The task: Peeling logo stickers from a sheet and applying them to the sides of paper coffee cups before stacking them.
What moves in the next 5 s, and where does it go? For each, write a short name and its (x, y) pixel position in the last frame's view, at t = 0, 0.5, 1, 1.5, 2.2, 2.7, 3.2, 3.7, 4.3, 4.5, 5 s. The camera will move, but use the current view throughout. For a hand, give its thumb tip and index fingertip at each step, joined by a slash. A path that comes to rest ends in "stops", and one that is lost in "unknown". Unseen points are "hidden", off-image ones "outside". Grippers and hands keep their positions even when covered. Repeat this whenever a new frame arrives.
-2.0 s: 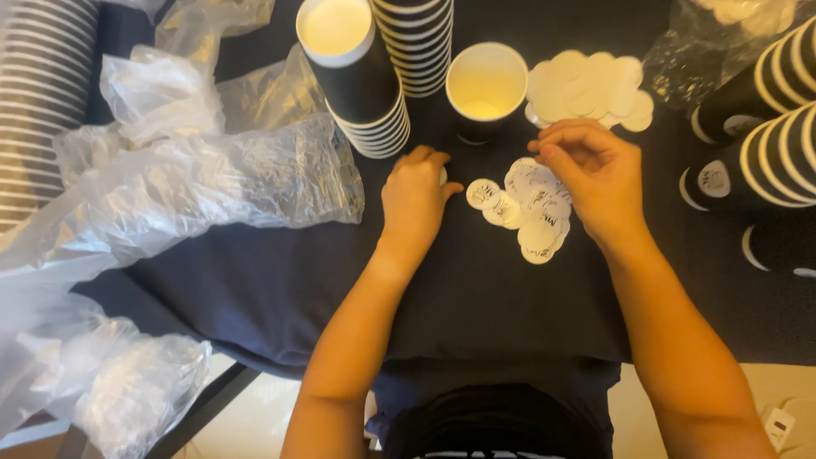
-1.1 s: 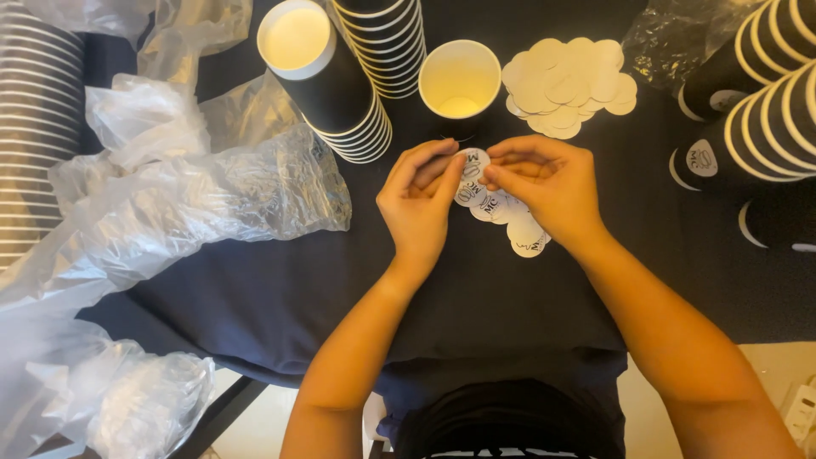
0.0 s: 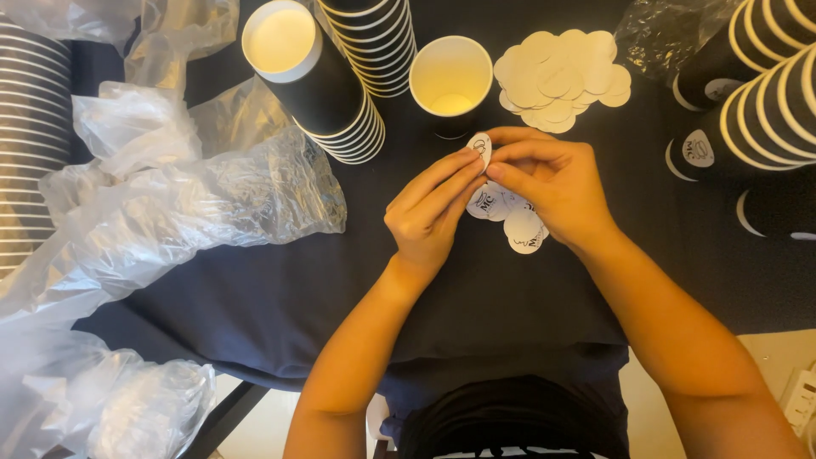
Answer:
black paper cup: (450, 85) (450, 85) (450, 85) (450, 85) (450, 85) (450, 85) (450, 85) (450, 85) (448, 91) (441, 90) (463, 132)
round logo sticker: (479, 150) (478, 154) (477, 155) (478, 153) (488, 155) (463, 142) (475, 150) (494, 149) (510, 119) (521, 115) (542, 106)
left hand: (486, 173)/(480, 162) (488, 175)/(483, 168) (489, 175)/(483, 167) (489, 173)/(487, 167) (491, 171)/(486, 162) (443, 155)/(445, 152) (458, 159)/(456, 163) (494, 173)/(481, 162) (479, 131)/(400, 79) (475, 116)/(411, 72) (428, 111)/(485, 104)
right hand: (487, 169)/(485, 158) (494, 169)/(490, 157) (490, 170)/(488, 158) (493, 170)/(495, 163) (490, 169)/(494, 168) (571, 93)/(571, 93) (502, 158)/(504, 153) (498, 161)/(502, 151) (517, 125)/(524, 122) (527, 122)/(534, 117) (556, 105)/(549, 102)

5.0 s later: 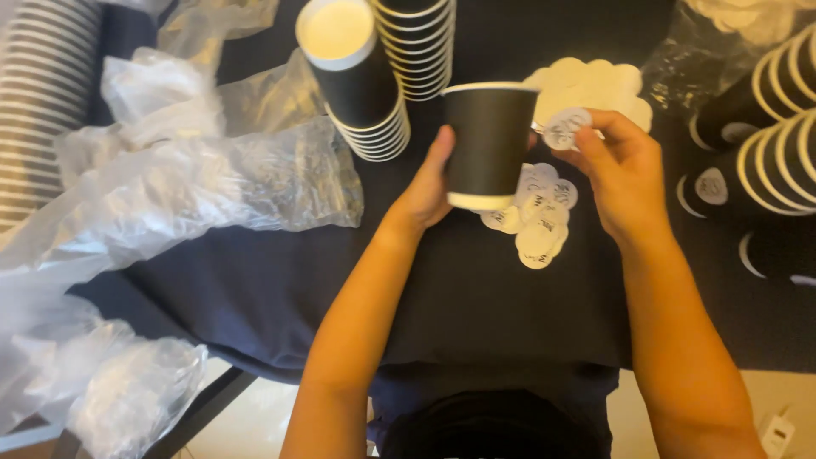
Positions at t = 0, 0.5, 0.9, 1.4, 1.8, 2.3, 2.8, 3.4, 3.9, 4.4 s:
black paper cup: (488, 144) (493, 158) (484, 129) (511, 153) (511, 150) (526, 154) (539, 163) (524, 161) outside outside
round logo sticker: (566, 129) (557, 129) (573, 126) (521, 165) (521, 161) (544, 157) (552, 177) (531, 181) hidden hidden
left hand: (457, 119)/(509, 121) (459, 150)/(510, 138) (474, 126)/(478, 119) (508, 148)/(520, 136) (508, 150)/(519, 130) (525, 163)/(525, 126) (529, 180)/(535, 135) (496, 175)/(519, 134) (546, 186)/(552, 138) (535, 247)/(560, 179)
right hand: (580, 130)/(573, 126) (563, 135)/(587, 104) (583, 130)/(583, 134) (542, 163)/(542, 163) (541, 159)/(544, 163) (531, 154)/(598, 123) (592, 147)/(584, 98) (558, 170)/(573, 97) (815, 141)/outside unknown

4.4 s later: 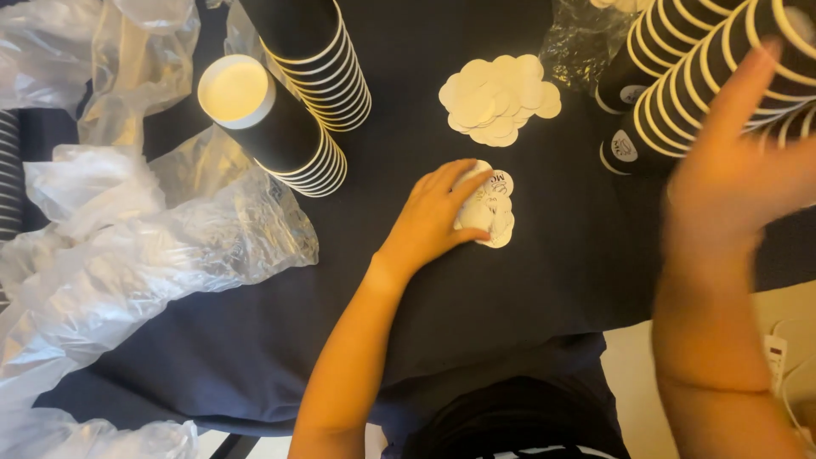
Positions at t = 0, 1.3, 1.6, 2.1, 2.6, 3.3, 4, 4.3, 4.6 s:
stack of black paper cups: (305, 162) (373, 183) (375, 146) (303, 160) stops
black paper cup: (259, 115) (411, 147) (513, 109) (463, 148) (485, 169) (490, 160) (541, 148) (514, 112) (492, 94)
black paper cup: hidden hidden (390, 128) (416, 178) (408, 186) (408, 172) (398, 176) (283, 113) (267, 57)
left hand: (488, 241)/(492, 174) (426, 187)/(360, 126) (421, 180)/(358, 106) (459, 207)/(384, 139) (418, 218)/(408, 141) (406, 190)/(405, 131) (362, 206)/(388, 232) (196, 159)/(221, 130) (236, 118)/(221, 82)

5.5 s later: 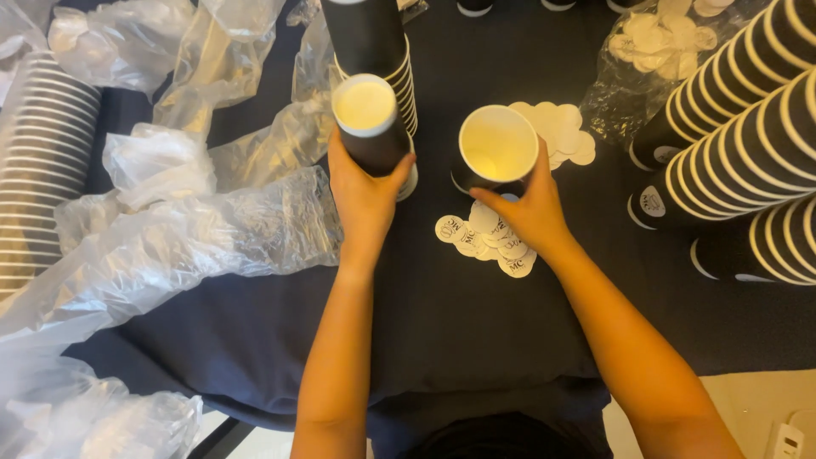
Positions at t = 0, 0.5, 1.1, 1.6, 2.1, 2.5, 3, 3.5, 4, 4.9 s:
round logo sticker: hidden (507, 208) (493, 220) (469, 207) (481, 204) (474, 199) (475, 191) stops
left hand: (414, 158)/(337, 120) (436, 191)/(406, 175) (455, 201)/(462, 198) (472, 208)/(455, 188) (475, 207)/(453, 189) (476, 207)/(439, 188) (480, 211)/(480, 201) stops
right hand: (470, 193)/(520, 126) (503, 209)/(517, 187) (501, 216)/(498, 203) (497, 210)/(496, 181) (493, 199)/(499, 181) (486, 203)/(496, 192) (484, 200)/(483, 194) (480, 208)/(481, 200) stops

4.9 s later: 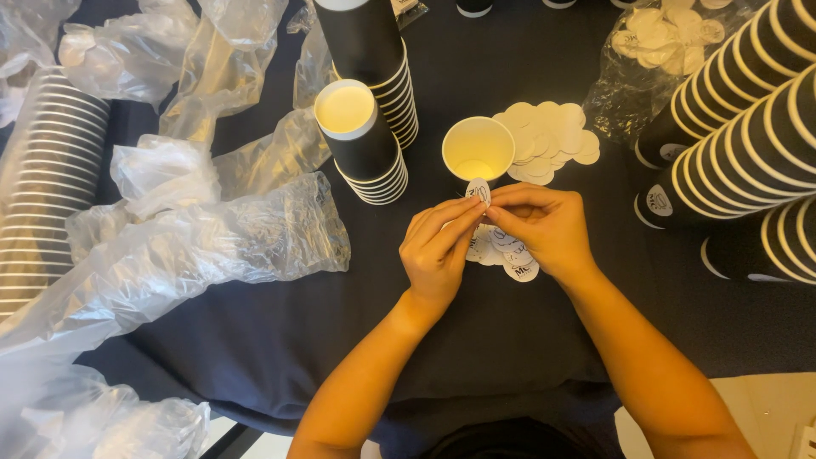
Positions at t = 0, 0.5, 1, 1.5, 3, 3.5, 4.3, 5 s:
black paper cup: (478, 153) (478, 153) (478, 153) (478, 153) (466, 185) (472, 184) (468, 182) (462, 219)
round logo sticker: (478, 194) (476, 194) (486, 203) (451, 187) (491, 163) (521, 144) (527, 140) (510, 183)
left hand: (480, 215)/(484, 205) (480, 214)/(482, 205) (494, 221)/(485, 210) (441, 195)/(438, 198) (443, 187)/(435, 164) (446, 206)/(451, 162) (460, 196)/(460, 167) (451, 217)/(447, 179)
right hand: (484, 212)/(486, 202) (483, 211)/(483, 202) (487, 216)/(491, 211) (567, 148)/(572, 143) (472, 229)/(497, 169) (480, 230)/(519, 160) (478, 217)/(516, 161) (502, 187)/(519, 184)

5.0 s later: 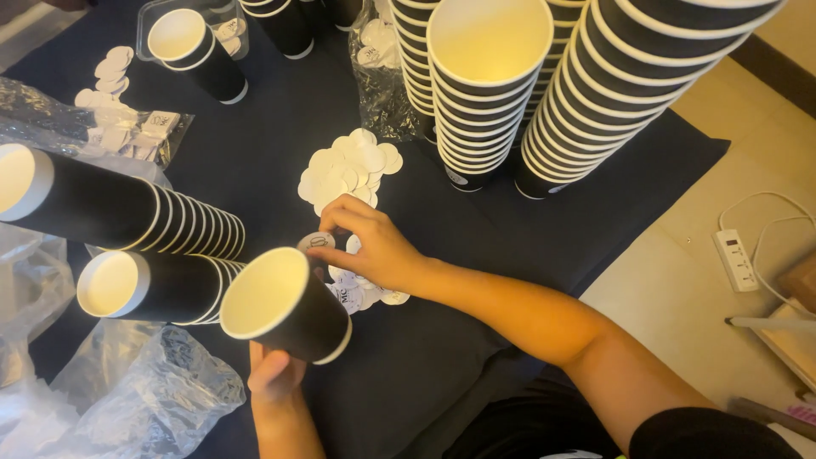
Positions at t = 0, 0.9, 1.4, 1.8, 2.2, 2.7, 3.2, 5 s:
black paper cup: (286, 306) (271, 304) (275, 281) (286, 269) (293, 263) (296, 261) (302, 269) hidden
black paper cup: (140, 287) (140, 287) (140, 287) (140, 287) (140, 287) (140, 287) (140, 287) (163, 272)
round logo sticker: (316, 244) (302, 240) (319, 220) (309, 270) (308, 269) (310, 267) (323, 274) hidden
left hand: (283, 306)/(264, 273) (275, 318)/(275, 263) (282, 306)/(267, 266) (298, 282)/(280, 250) (299, 279)/(283, 245) (310, 283)/(283, 244) (326, 286)/(296, 243) (236, 270)/(146, 303)
right hand: (310, 252)/(325, 239) (317, 236)/(316, 230) (339, 215)/(338, 215) (321, 260)/(326, 254) (318, 260)/(326, 256) (321, 256)/(329, 252) (305, 266)/(307, 198) (269, 295)/(252, 232)

